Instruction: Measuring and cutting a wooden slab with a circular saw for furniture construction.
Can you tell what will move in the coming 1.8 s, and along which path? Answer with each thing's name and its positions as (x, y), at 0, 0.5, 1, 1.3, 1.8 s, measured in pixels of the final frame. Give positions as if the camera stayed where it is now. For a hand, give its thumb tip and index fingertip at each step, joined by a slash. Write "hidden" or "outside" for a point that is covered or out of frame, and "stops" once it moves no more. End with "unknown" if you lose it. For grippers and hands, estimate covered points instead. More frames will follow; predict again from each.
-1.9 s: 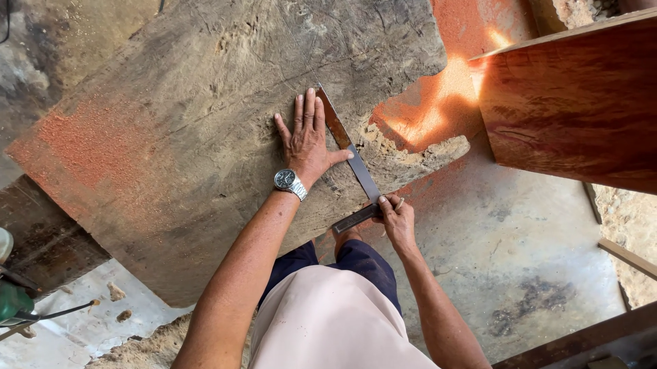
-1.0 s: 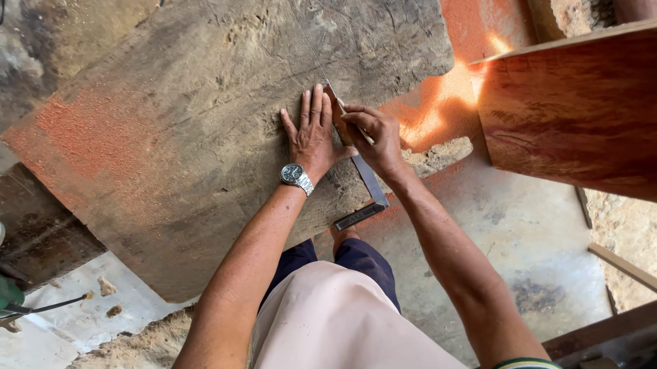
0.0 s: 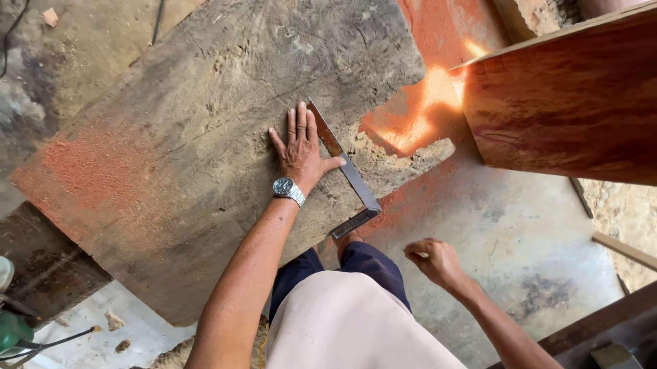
metal try square: (349, 170) (333, 193) (226, 294) (150, 358) outside
pencil: (419, 252) (371, 232) (296, 290) (214, 337) (186, 320)
left hand: (344, 164)/(307, 108) (328, 189)/(292, 152) (258, 348)/(252, 330) outside/(194, 362) outside
right hand: (405, 250)/(406, 245) (355, 237)/(354, 238) (286, 301)/(289, 293) (214, 347)/(218, 337) (193, 332)/(195, 320)

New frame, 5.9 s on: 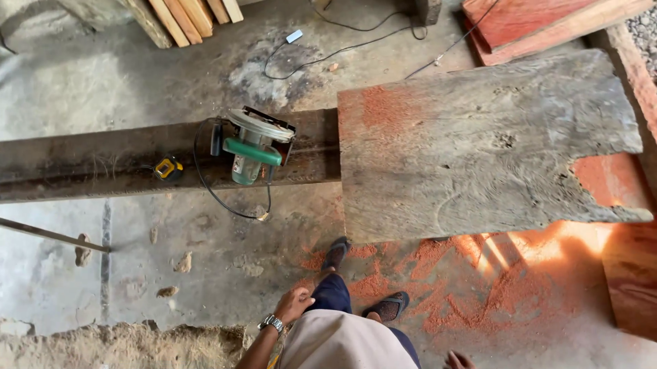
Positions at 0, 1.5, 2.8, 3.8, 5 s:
green corded circular saw: (251, 146) (392, 220) (511, 267) (527, 257) (525, 254)
left hand: (317, 300)/(311, 292) (233, 119)/(233, 125) (622, 363)/(614, 358) (570, 258)/(578, 243) (565, 266)/(572, 243)
right hand: (444, 336)/(439, 332) (388, 237)/(391, 223) (531, 296)/(531, 285) (533, 282)/(538, 278) (533, 279)/(538, 275)

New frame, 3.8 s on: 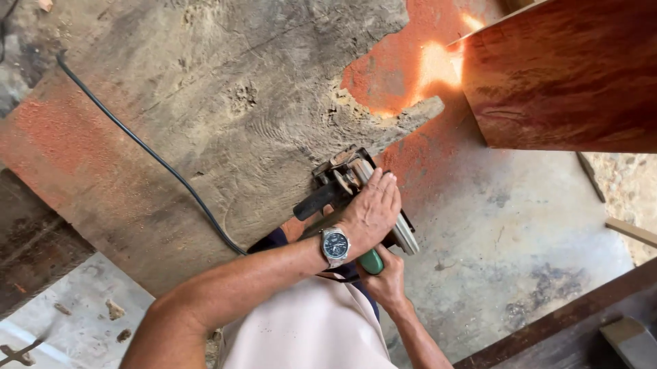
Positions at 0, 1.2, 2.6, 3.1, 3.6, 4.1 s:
green corded circular saw: (359, 210) (358, 206) (355, 199) (353, 198) (351, 195) (349, 193)
left hand: (387, 212)/(394, 183) (387, 219)/(389, 185) (383, 211)/(387, 178) (382, 209)/(385, 176) (381, 207)/(384, 172) (378, 204)/(381, 171)
right hand: (357, 259)/(362, 249) (357, 253)/(363, 242) (355, 249)/(360, 237) (352, 247)/(358, 234) stops

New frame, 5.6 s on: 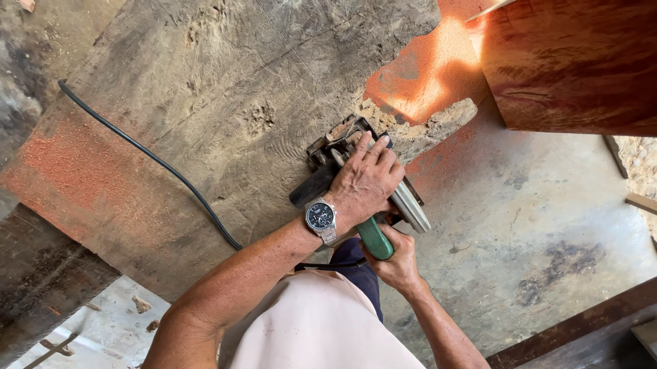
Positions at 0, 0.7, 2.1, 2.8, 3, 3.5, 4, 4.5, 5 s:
green corded circular saw: (359, 188) (354, 185) (346, 172) (345, 167) (343, 165) (335, 166) (331, 161) (324, 151) (316, 142)
left hand: (391, 205)/(397, 166) (385, 200)/(392, 160) (377, 183)/(379, 141) (372, 180)/(376, 136) (372, 180)/(377, 133) (140, 176)/(112, 177) (144, 181)/(116, 185) stops
right hand: (361, 245)/(364, 230) (358, 241)/(363, 229) (350, 229)/(354, 218) (345, 222)/(351, 213) (344, 220)/(350, 210) (339, 216)/(344, 203) (334, 210)/(339, 201) (326, 202)/(331, 190) (320, 193)/(326, 179)

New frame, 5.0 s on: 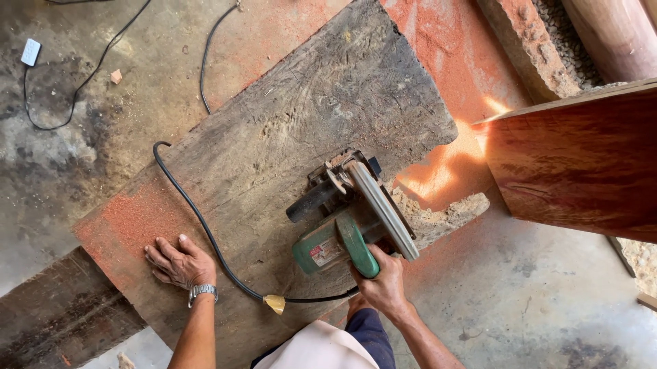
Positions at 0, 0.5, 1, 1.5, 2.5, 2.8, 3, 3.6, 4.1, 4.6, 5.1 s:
green corded circular saw: (349, 218) (345, 209) (344, 202) (342, 197) (331, 180) (330, 177) (329, 176) (327, 172) (324, 168) (320, 167) (316, 162)
left hand: (184, 236)/(158, 238) (183, 236)/(158, 237) (186, 236)/(161, 238) (187, 236)/(162, 238) (191, 237)/(167, 238) (192, 237)/(167, 238) (192, 236)/(167, 237) (194, 235)/(170, 237) (198, 236)/(174, 237) stops
right hand: (350, 264)/(355, 252) (344, 255)/(350, 239) (341, 247)/(348, 235) (338, 241)/(344, 228) (328, 223)/(335, 211) (325, 219)/(333, 205) (325, 218)/(332, 205) (323, 215)/(330, 200) (320, 211)/(329, 194) (319, 208)/(327, 196) (314, 202)/(322, 189)

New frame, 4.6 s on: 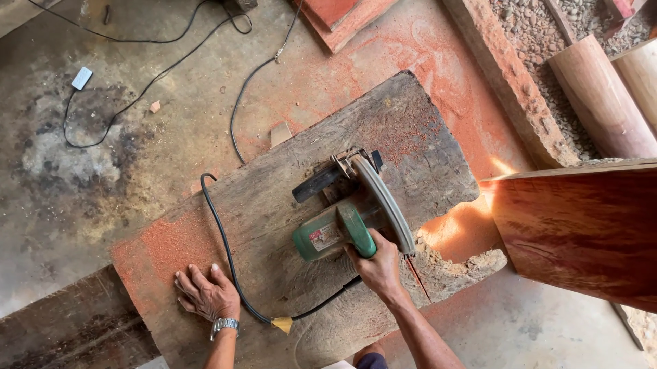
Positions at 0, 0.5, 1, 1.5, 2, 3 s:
green corded circular saw: (349, 208) (346, 202) (341, 194) (336, 183) (331, 176) (326, 162)
right hand: (346, 248)/(354, 236) (342, 242)/(349, 229) (337, 232)/(346, 221) (332, 221)/(340, 210) (327, 212)/(337, 203) (321, 199)/(332, 191)

